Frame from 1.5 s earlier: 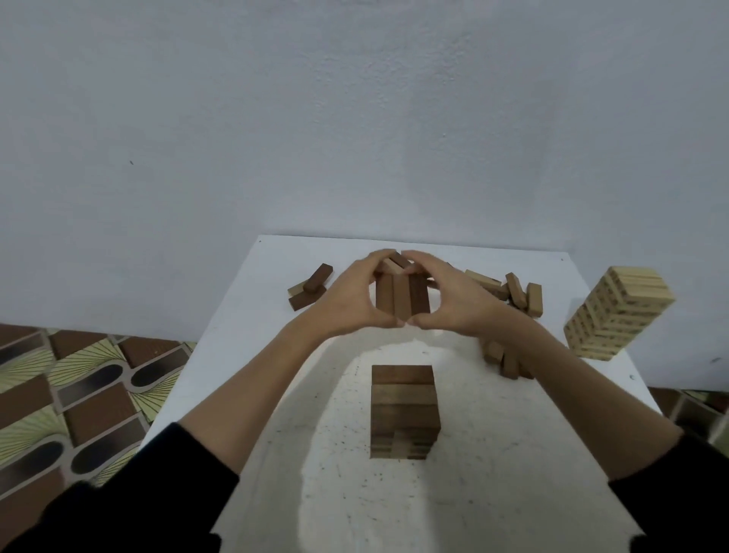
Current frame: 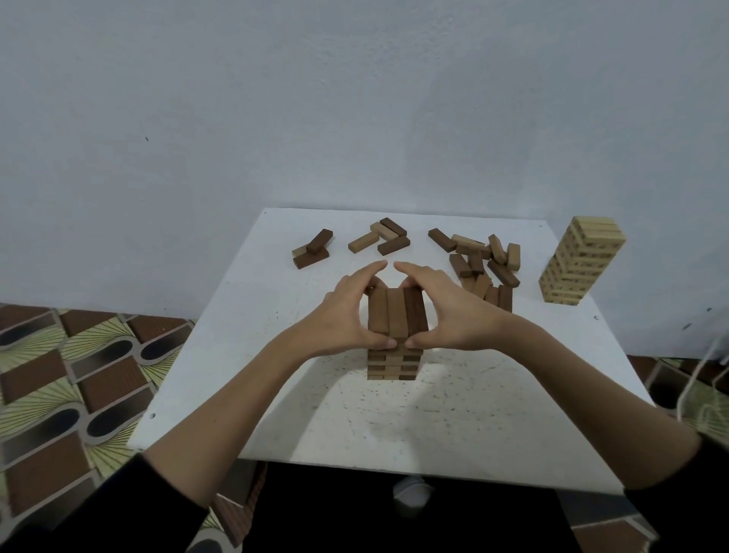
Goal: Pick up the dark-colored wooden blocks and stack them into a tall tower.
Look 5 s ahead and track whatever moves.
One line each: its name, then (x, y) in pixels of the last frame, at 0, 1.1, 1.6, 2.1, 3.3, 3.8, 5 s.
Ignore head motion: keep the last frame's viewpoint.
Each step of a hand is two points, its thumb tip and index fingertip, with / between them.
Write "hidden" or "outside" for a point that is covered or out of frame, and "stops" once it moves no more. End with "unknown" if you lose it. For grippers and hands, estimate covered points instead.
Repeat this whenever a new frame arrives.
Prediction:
right hand: (398, 341)/(392, 260) (434, 291)/(411, 277) (431, 295)/(412, 277) (448, 285)/(430, 274) (422, 268)/(414, 267) (408, 274)/(402, 261) (399, 289)/(401, 246)

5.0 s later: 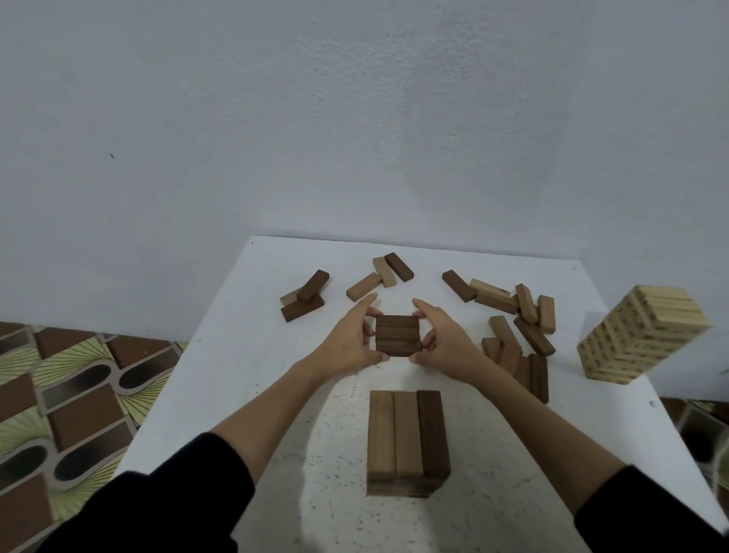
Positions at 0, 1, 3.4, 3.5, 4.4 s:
three dark brown wooden blocks: (398, 335) (406, 419) (409, 425) stops
left hand: (389, 355)/(379, 296) (388, 460)/(370, 342) unknown
right hand: (408, 354)/(410, 297) (417, 458)/(420, 359) unknown

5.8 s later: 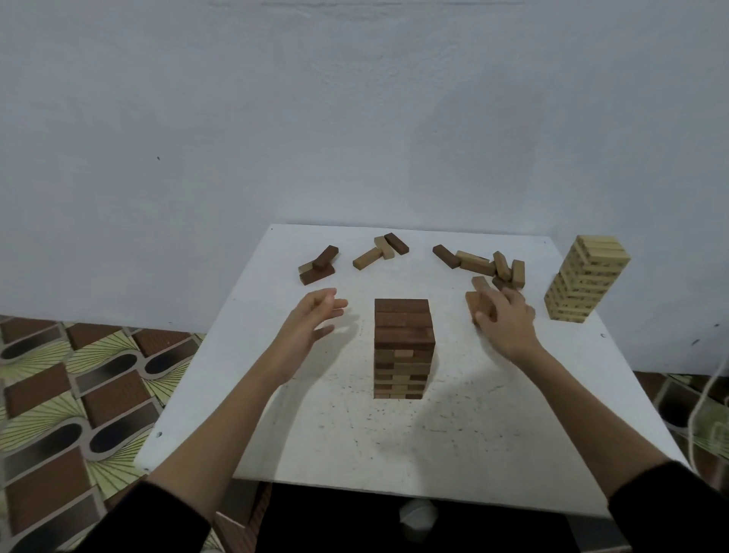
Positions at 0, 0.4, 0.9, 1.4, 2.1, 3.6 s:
three medium brown wooden blocks: (484, 309) (437, 298) (417, 289) (407, 295) (409, 301) (403, 233)
left hand: (334, 296)/(340, 292) (357, 303)/(359, 300) (414, 307)/(407, 270) (417, 309)/(413, 275) (415, 315)/(409, 288) (404, 257)/(393, 193)
right hand: (480, 312)/(480, 287) (437, 313)/(429, 283) (418, 292)/(423, 272) (422, 293)/(417, 291) (419, 320)/(416, 292) (408, 255)/(410, 185)

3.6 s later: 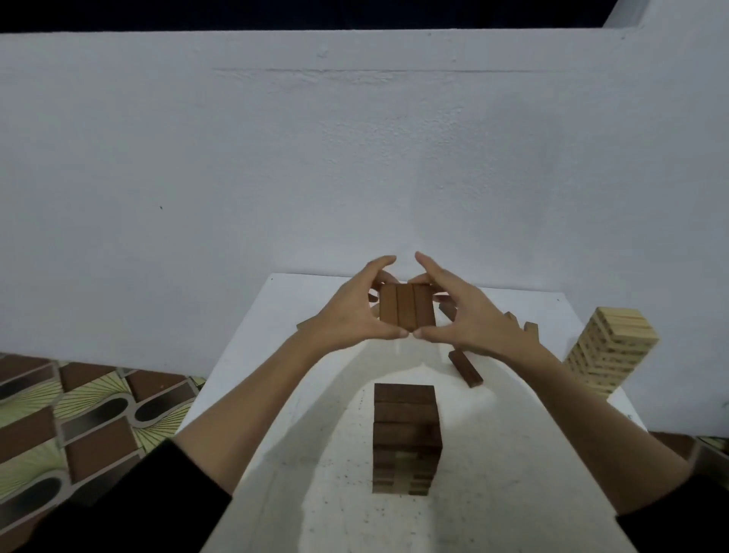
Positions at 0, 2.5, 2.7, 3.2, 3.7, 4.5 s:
three medium brown wooden blocks: (407, 308) (408, 411) stops
left hand: (408, 333)/(396, 261) (361, 383)/(378, 364) (360, 404)/(380, 365) (383, 401)/(374, 366) (411, 458)/(381, 347) (354, 369)/(372, 357)
right hand: (412, 331)/(414, 255) (457, 396)/(432, 363) (450, 397)/(425, 362) (441, 393)/(437, 359) (401, 450)/(421, 348) (453, 384)/(422, 360)

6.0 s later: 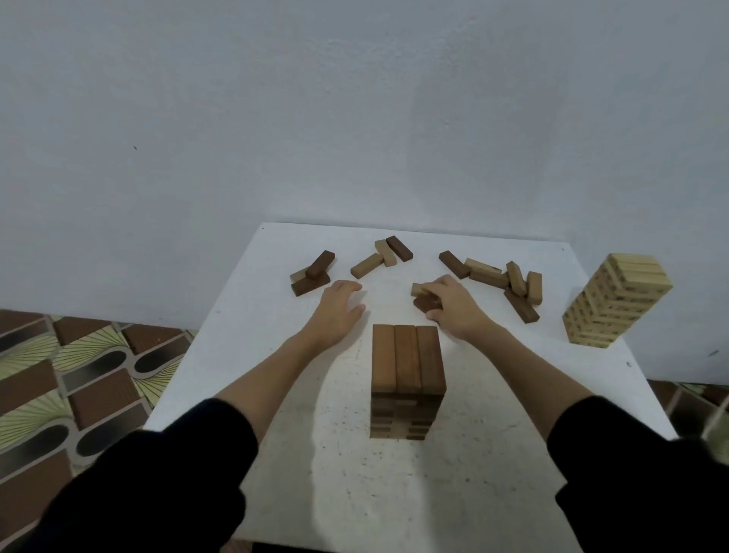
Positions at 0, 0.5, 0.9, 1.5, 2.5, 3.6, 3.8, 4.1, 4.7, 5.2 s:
three wooden blocks, striped tan and brown: (425, 298) (415, 287) (395, 286) (393, 297) (396, 297) (396, 297) (396, 297) (396, 298) (399, 257) (410, 317)
left hand: (363, 302)/(361, 285) (368, 289)/(374, 267) (368, 288)/(383, 278) (387, 315)/(373, 266) (386, 313)/(373, 270) (388, 313)/(371, 267) (388, 313)/(372, 267) (386, 317)/(375, 267) (385, 280)/(369, 220) (388, 357)/(378, 264)
right hand: (427, 310)/(420, 288) (408, 291)/(427, 283) (383, 299)/(404, 268) (400, 315)/(420, 266) (400, 315)/(417, 276) (400, 316)/(419, 273) (400, 319)/(420, 270) (401, 317)/(415, 269) (410, 277)/(422, 216) (425, 349)/(431, 268)

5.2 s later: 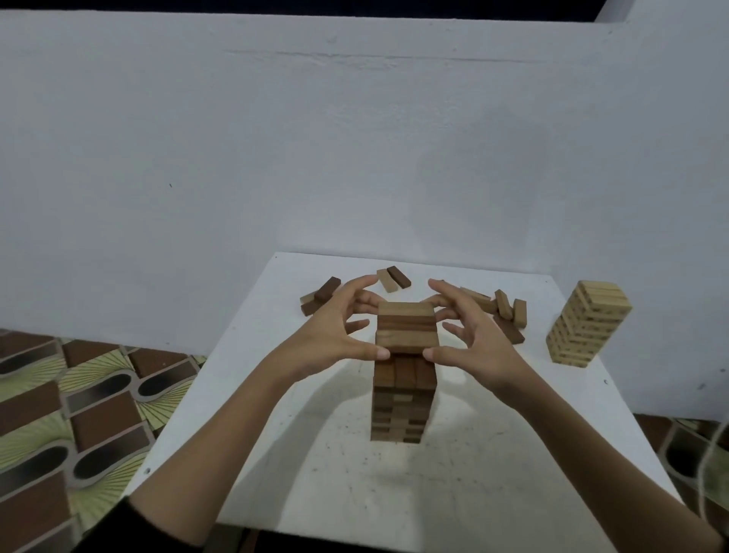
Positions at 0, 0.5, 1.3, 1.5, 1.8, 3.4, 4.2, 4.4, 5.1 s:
three wooden blocks, striped tan and brown: (407, 326) (408, 348) stops
left hand: (388, 359)/(381, 282) (393, 380)/(390, 302) (401, 382)/(390, 299) (402, 385)/(387, 299) (412, 381)/(387, 301) (401, 397)/(373, 302) (405, 382)/(378, 301) (369, 323)/(370, 311) (369, 333)/(383, 313)
right hand: (419, 353)/(424, 285) (420, 373)/(422, 304) (406, 386)/(419, 301) (408, 385)/(419, 303) (401, 379)/(423, 300) (407, 392)/(425, 303) (405, 380)/(420, 304) (440, 326)/(428, 305) (450, 335)/(421, 315)

